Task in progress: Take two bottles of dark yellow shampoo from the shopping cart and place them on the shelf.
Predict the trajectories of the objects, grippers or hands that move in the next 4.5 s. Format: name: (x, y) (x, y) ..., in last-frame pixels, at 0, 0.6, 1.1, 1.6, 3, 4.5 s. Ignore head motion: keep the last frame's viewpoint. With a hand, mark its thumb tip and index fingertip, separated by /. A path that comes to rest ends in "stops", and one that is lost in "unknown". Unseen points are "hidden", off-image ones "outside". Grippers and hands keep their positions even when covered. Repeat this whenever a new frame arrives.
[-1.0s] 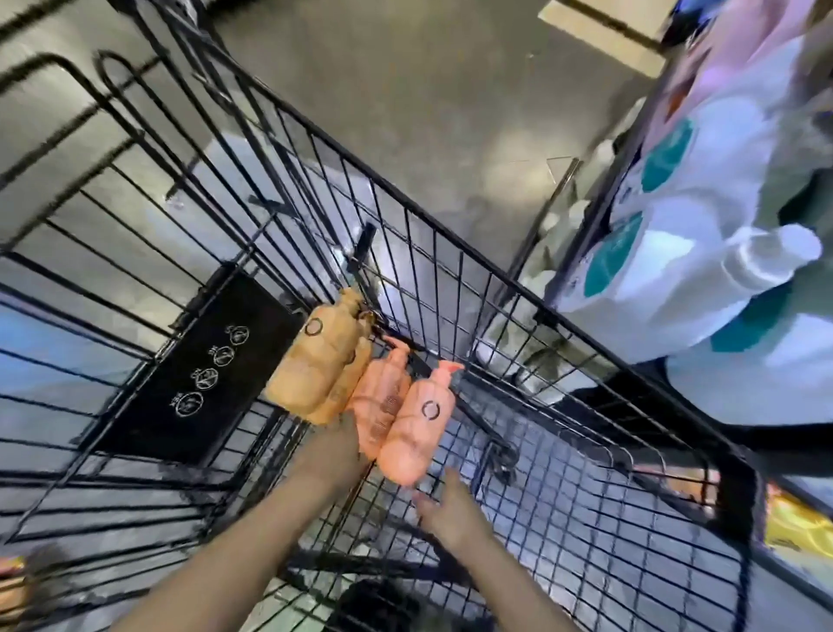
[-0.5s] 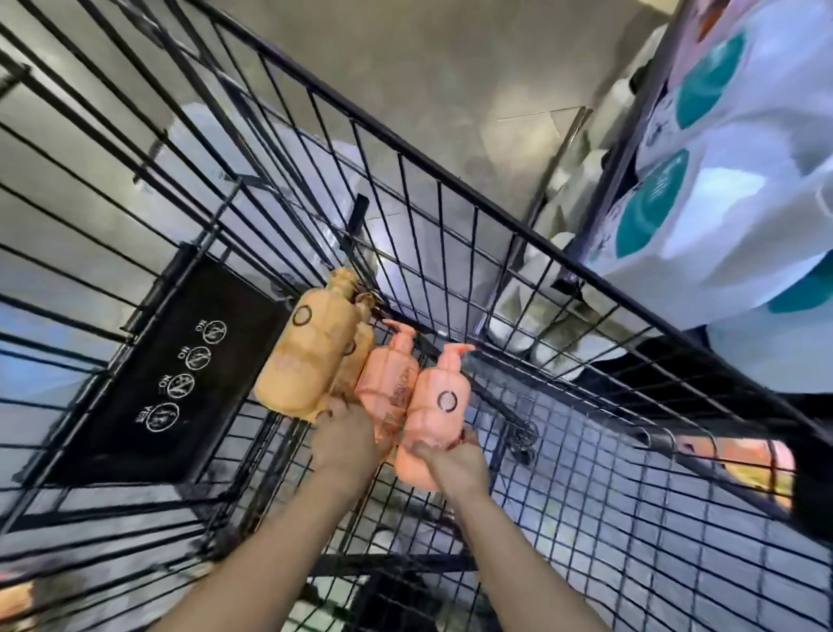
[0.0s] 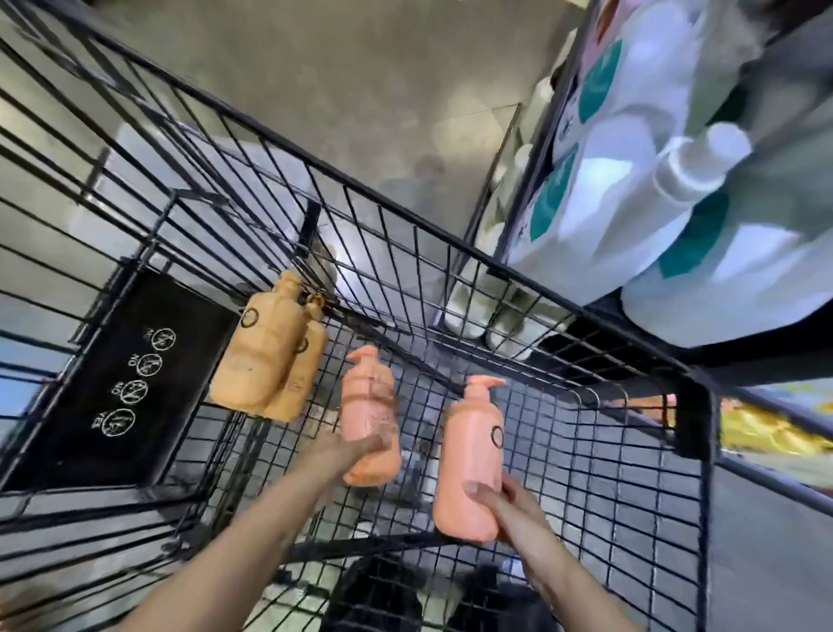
peach pump shampoo bottle: (370, 422) outside hidden hidden hidden hidden
peach pump shampoo bottle: (470, 464) outside hidden hidden hidden hidden
left hand: (402, 441)/(364, 448) outside unknown

